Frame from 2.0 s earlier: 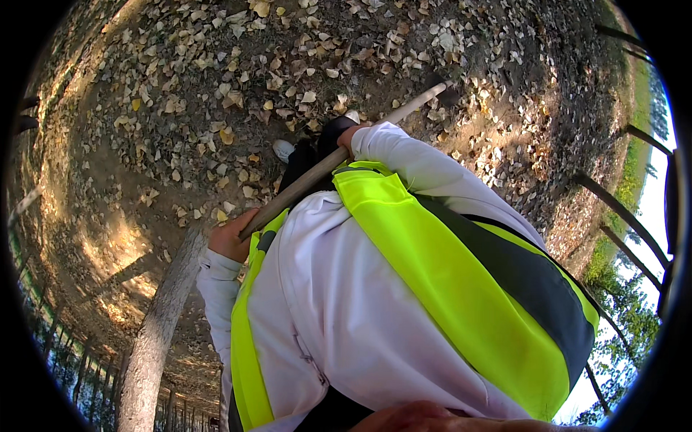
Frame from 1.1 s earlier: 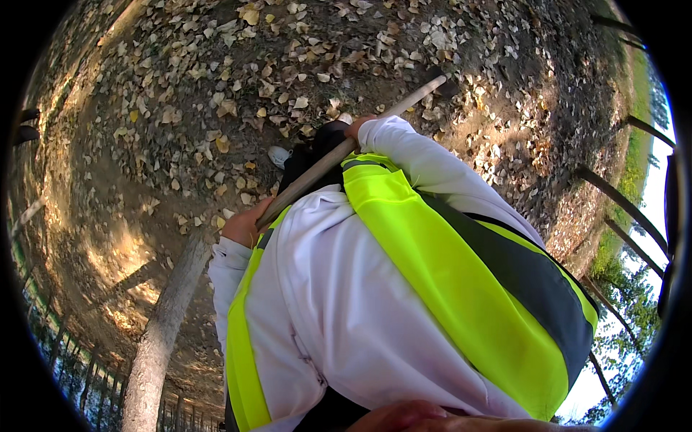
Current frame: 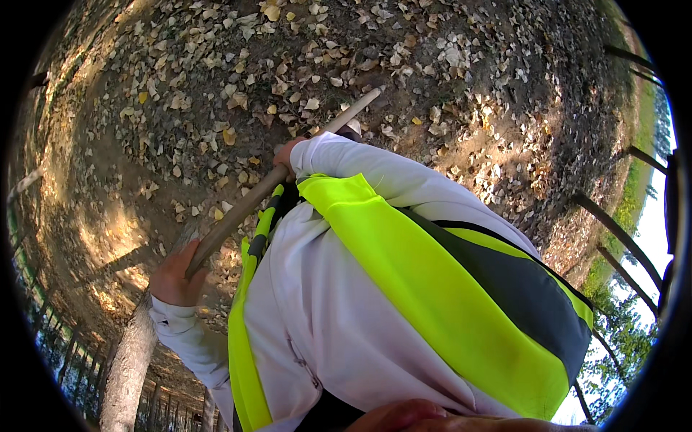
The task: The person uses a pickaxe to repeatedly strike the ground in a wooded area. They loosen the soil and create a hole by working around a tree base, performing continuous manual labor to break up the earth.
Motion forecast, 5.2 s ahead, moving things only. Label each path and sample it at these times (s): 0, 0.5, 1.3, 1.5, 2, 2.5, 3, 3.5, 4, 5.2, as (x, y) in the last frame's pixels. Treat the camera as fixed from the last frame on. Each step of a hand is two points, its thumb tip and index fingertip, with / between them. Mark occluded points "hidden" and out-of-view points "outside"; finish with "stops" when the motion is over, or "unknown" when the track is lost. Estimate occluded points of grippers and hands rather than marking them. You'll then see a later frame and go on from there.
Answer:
wooden-handled pickaxe: (278, 175) (308, 164) (283, 177) (317, 161) (348, 159) (358, 150) (312, 155) (329, 155) (373, 164) (364, 160)
left hand: (203, 273)/(194, 241) (227, 245)/(222, 216) (205, 261)/(198, 233) (228, 230)/(228, 199) (259, 207)/(266, 176) (268, 176)/(272, 147) (212, 209)/(211, 177) (234, 186)/(238, 160) (300, 174)/(311, 151) (262, 161)/(272, 138)
right hand: (292, 181)/(283, 168) (325, 170)/(316, 157) (300, 184)/(292, 172) (328, 167)/(320, 154) (350, 168)/(342, 157) (354, 163)/(345, 150) (314, 164)/(305, 153) (333, 164)/(327, 149) (363, 173)/(358, 156) unknown

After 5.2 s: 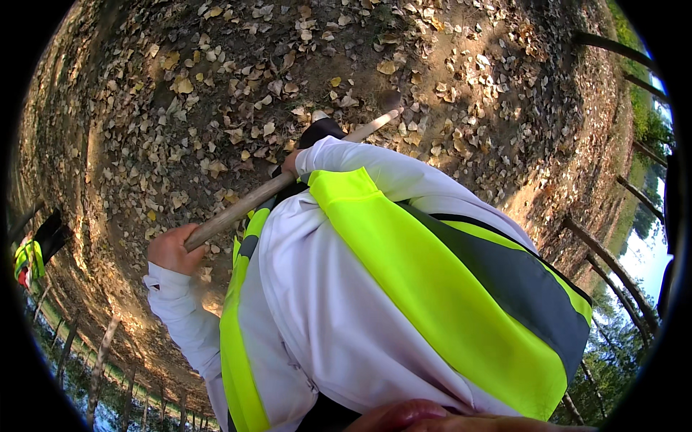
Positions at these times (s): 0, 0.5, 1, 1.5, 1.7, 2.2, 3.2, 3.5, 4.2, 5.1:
wooden-handled pickaxe: (284, 179) (339, 153) (282, 180) (355, 132) (367, 120) (319, 150) (336, 142) (333, 141) (321, 140) (302, 154)
left hand: (205, 246)/(200, 227) (261, 211)/(257, 192) (195, 261)/(184, 250) (271, 187)/(262, 174) (297, 178)/(285, 163) (238, 216)/(235, 202) (250, 195)/(247, 185) (257, 208)/(251, 200) (255, 215)/(248, 204) (242, 236)/(234, 226)

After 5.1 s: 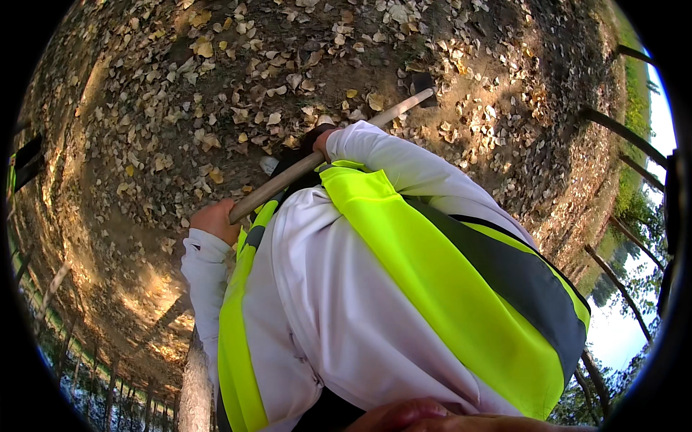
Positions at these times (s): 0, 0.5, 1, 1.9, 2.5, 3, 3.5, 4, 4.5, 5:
wooden-handled pickaxe: (315, 159) (261, 193) (328, 150) (290, 146) (384, 110) (314, 90) (349, 83) (283, 63) (304, 56) (411, 70)
left hand: (237, 224)/(231, 212) (202, 278)/(195, 267) (247, 211)/(243, 199) (210, 256)/(198, 238) (293, 133)/(285, 116) (207, 106)/(196, 92) (240, 81)/(243, 64) (165, 77)/(164, 60) (175, 51)/(179, 37) (317, 48)/(315, 34)
right hand: (327, 162)/(318, 155) (279, 191)/(267, 186) (340, 154)/(331, 147) (298, 154)/(287, 143) (388, 124)/(381, 112) (318, 109)/(308, 95) (351, 105)/(348, 91) (290, 81)/(281, 74) (305, 76)/(298, 71) (409, 85)/(401, 78)

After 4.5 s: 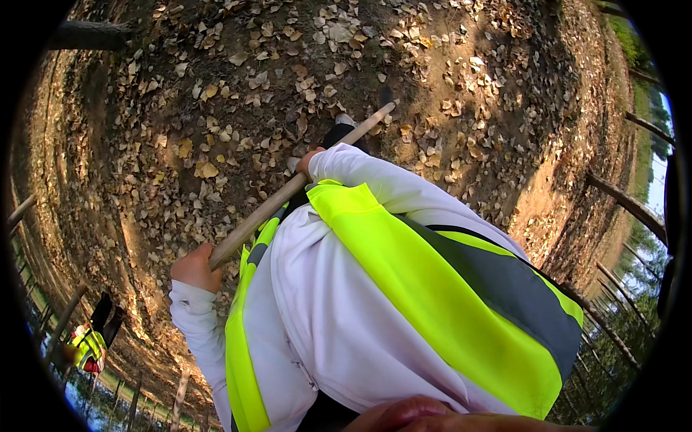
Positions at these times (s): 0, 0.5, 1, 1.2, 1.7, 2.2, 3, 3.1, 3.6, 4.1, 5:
wooden-handled pickaxe: (298, 181) (385, 125) (351, 142) (362, 133) (380, 125) (355, 149) (320, 169) (329, 165) (356, 149) (321, 178) (307, 190)
left hand: (219, 266)/(212, 256) (305, 189)/(295, 178) (275, 224)/(265, 214) (287, 202)/(277, 193) (311, 203)/(302, 190) (274, 222)/(269, 208) (260, 267)/(247, 259) (270, 255)/(258, 248) (299, 237)/(287, 227) (266, 274)/(255, 265) (269, 295)/(256, 287)
right hand: (309, 180)/(300, 175) (392, 126)/(382, 120) (347, 145)/(336, 143) (361, 136)/(350, 133) (383, 131)/(371, 128) (358, 151)/(348, 149) (333, 174)/(317, 167) (342, 169)/(327, 161) (366, 152)/(352, 147) (337, 177)/(323, 174) (324, 186)/(307, 184)

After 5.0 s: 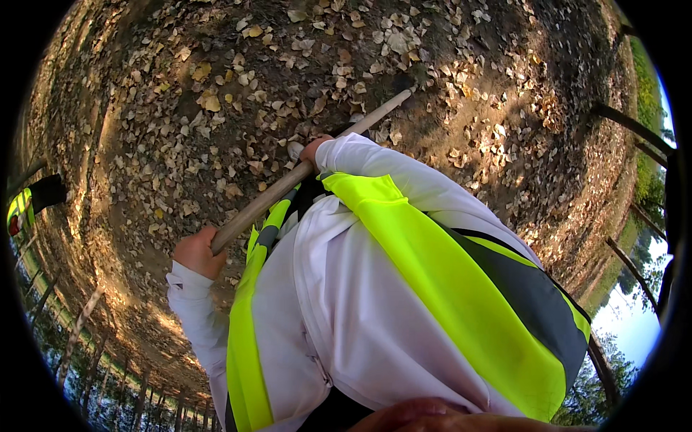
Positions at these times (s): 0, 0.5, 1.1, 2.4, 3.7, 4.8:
wooden-handled pickaxe: (305, 168) (327, 166) (279, 182) (355, 152) (355, 142) (343, 154)
left hand: (225, 254)/(216, 241) (249, 237)/(241, 228) (198, 268)/(190, 254) (268, 215)/(260, 200) (289, 213)/(280, 201) (278, 227)/(266, 215)
right hand: (319, 173)/(303, 162) (341, 169)/(327, 160) (294, 189)/(281, 177) (364, 159)/(352, 151) (367, 147)/(356, 143) (353, 157)/(343, 155)

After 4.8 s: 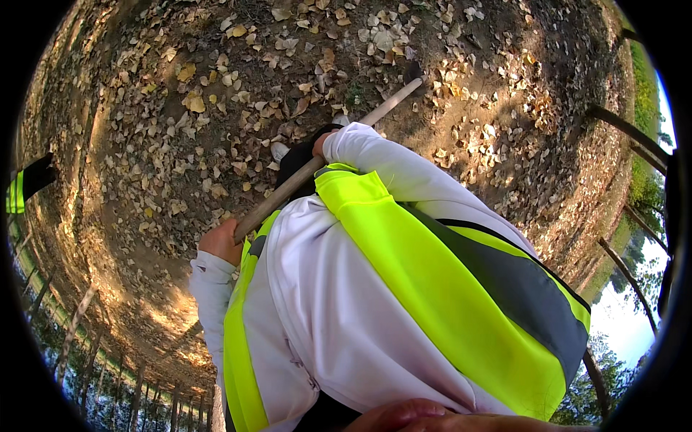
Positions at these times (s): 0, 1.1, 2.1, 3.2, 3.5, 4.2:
wooden-handled pickaxe: (316, 163) (296, 182) (260, 186) (330, 155) (370, 139) (332, 156)
left hand: (249, 239)/(238, 227) (240, 267)/(230, 255) (193, 274)/(182, 259) (252, 214)/(248, 198) (287, 184)/(284, 168) (255, 206)/(247, 195)
right hand: (328, 164)/(319, 161) (307, 180)/(297, 175) (277, 185)/(266, 174) (334, 158)/(326, 153) (373, 142)/(367, 136) (336, 158)/(331, 152)

